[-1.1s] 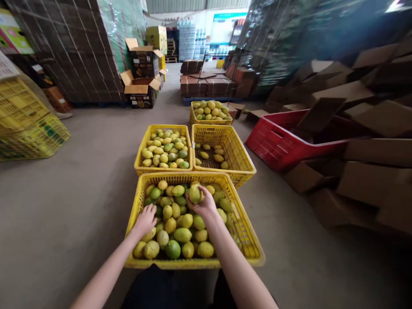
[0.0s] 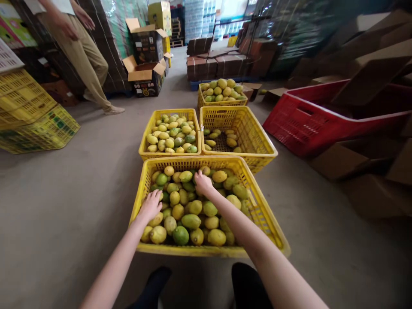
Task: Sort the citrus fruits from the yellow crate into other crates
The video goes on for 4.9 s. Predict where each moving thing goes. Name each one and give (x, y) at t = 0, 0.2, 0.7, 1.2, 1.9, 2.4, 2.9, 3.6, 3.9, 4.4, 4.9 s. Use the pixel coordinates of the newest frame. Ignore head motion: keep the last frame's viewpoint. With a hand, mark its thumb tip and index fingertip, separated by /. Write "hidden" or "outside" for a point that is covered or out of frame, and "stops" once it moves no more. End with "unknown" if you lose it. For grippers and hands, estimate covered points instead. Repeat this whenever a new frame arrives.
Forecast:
small green lemon: hidden (196, 180) (214, 166) (208, 171) (199, 179) (202, 182) (185, 177) (171, 180) (172, 178) (178, 177) (177, 185)
pale yellow-green lemon: (186, 176) (186, 176) (186, 176) (174, 172) (175, 175) (179, 183) (183, 188) (197, 179) (195, 181) (199, 177) (200, 187)
left hand: (159, 202)/(162, 192) (159, 203)/(162, 192) (187, 183)/(187, 174) (169, 166)/(178, 172) (167, 168)/(176, 170) (177, 173)/(179, 174) (181, 177)/(183, 174) (171, 172)/(173, 173) (167, 168)/(174, 171) (172, 168)/(180, 168) (175, 172)/(178, 178)
right hand: (197, 188)/(193, 178) (195, 185)/(196, 177) (216, 156)/(212, 161) unknown

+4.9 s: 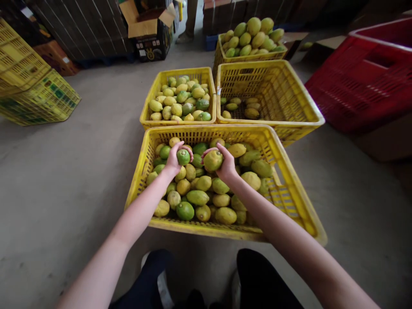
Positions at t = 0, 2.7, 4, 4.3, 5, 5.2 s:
small green lemon: (183, 157) hidden (188, 155) (187, 152) stops
pale yellow-green lemon: (212, 160) hidden (209, 154) (210, 154) (210, 151) (212, 149)
right hand: (216, 143)/(206, 153) (190, 164)/(189, 172) (204, 149)/(206, 150) (200, 158)/(210, 150) (203, 157)/(209, 144) (204, 155)/(211, 142)

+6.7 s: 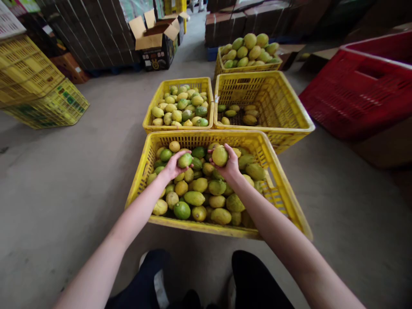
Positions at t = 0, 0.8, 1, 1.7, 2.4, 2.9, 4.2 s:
left hand: (184, 153)/(191, 152) (190, 126)/(188, 122) (187, 158)/(189, 156) (184, 170)/(186, 168) (179, 161)/(182, 161) (174, 157)/(178, 159) (178, 181)/(180, 171)

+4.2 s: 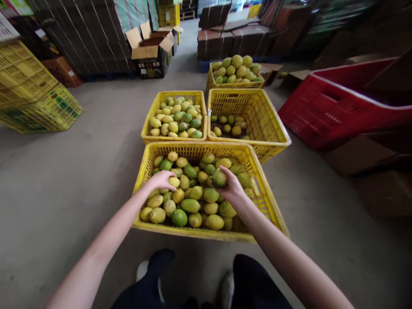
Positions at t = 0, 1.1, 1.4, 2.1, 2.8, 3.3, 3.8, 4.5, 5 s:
large green lemon with a pale side: (220, 179) (222, 161) (231, 157) (213, 150) (213, 141) (213, 142) (213, 142) (215, 144) (216, 140)
small yellow lemon: (174, 182) (190, 154) (200, 158) (191, 149) (186, 144) (186, 143) (185, 143) (184, 142) (181, 144)
left hand: (176, 191)/(177, 181) (183, 148)/(190, 146) (191, 150)/(201, 150) (183, 138)/(193, 138) (181, 133)/(188, 133) (177, 130)/(188, 135) (177, 130)/(188, 135) (176, 128)/(186, 134) (173, 133)/(180, 134)
right hand: (219, 167)/(220, 168) (232, 150)/(226, 152) (239, 142)/(234, 146) (227, 138)/(219, 142) (218, 128)/(215, 131) (218, 128)/(213, 130) unknown

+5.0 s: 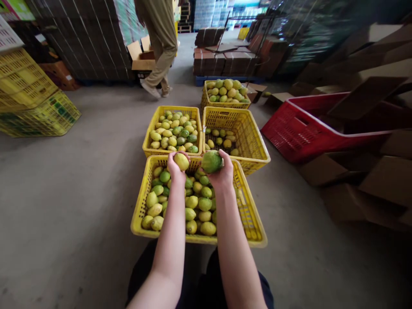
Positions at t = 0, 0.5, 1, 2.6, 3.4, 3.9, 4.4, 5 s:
large green lemon with a pale side: (211, 161) (209, 163) (207, 159) (208, 153) (215, 155) (220, 150) (211, 156) (212, 157)
small yellow lemon: (182, 161) (180, 162) (184, 159) (187, 146) (185, 149) (191, 148) (186, 153) (186, 154)
left hand: (175, 151)/(181, 153) (173, 150)/(179, 154) (177, 153)/(180, 152) (184, 146)/(194, 144) (172, 147)/(194, 146) (188, 149)/(193, 140) (179, 145)/(190, 142) (178, 145)/(190, 145)
right hand: (218, 149)/(210, 152) (216, 149)/(207, 153) (213, 152)/(209, 152) (216, 144)/(201, 149) (227, 152)/(205, 150) (232, 148)/(214, 146) (215, 146)/(212, 147) (219, 152)/(212, 149)

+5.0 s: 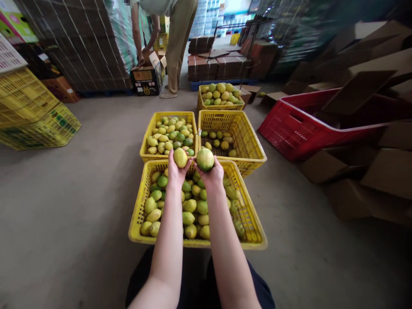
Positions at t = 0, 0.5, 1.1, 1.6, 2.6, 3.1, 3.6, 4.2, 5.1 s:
large green lemon with a pale side: (205, 160) (217, 161) (217, 161) (195, 168) hidden hidden hidden hidden hidden
golden oval lemon: hidden hidden hidden (214, 178) (214, 178) (210, 177) (254, 197) (238, 210) (238, 211)
left hand: (172, 149)/(183, 149) (198, 170)/(201, 177) (173, 157)/(168, 155) (167, 217)/(166, 216) (165, 218)/(165, 216) (165, 217)/(165, 215) (186, 204)/(185, 204) (198, 179)/(197, 178) (196, 187)/(192, 186)
right hand: (212, 154)/(205, 152) (225, 151)/(219, 152) (222, 152)/(220, 153) (196, 161)/(195, 162) (217, 180)/(216, 180) (211, 184)/(206, 177) (250, 194)/(248, 188) (231, 209)/(234, 201) (231, 209)/(235, 201)

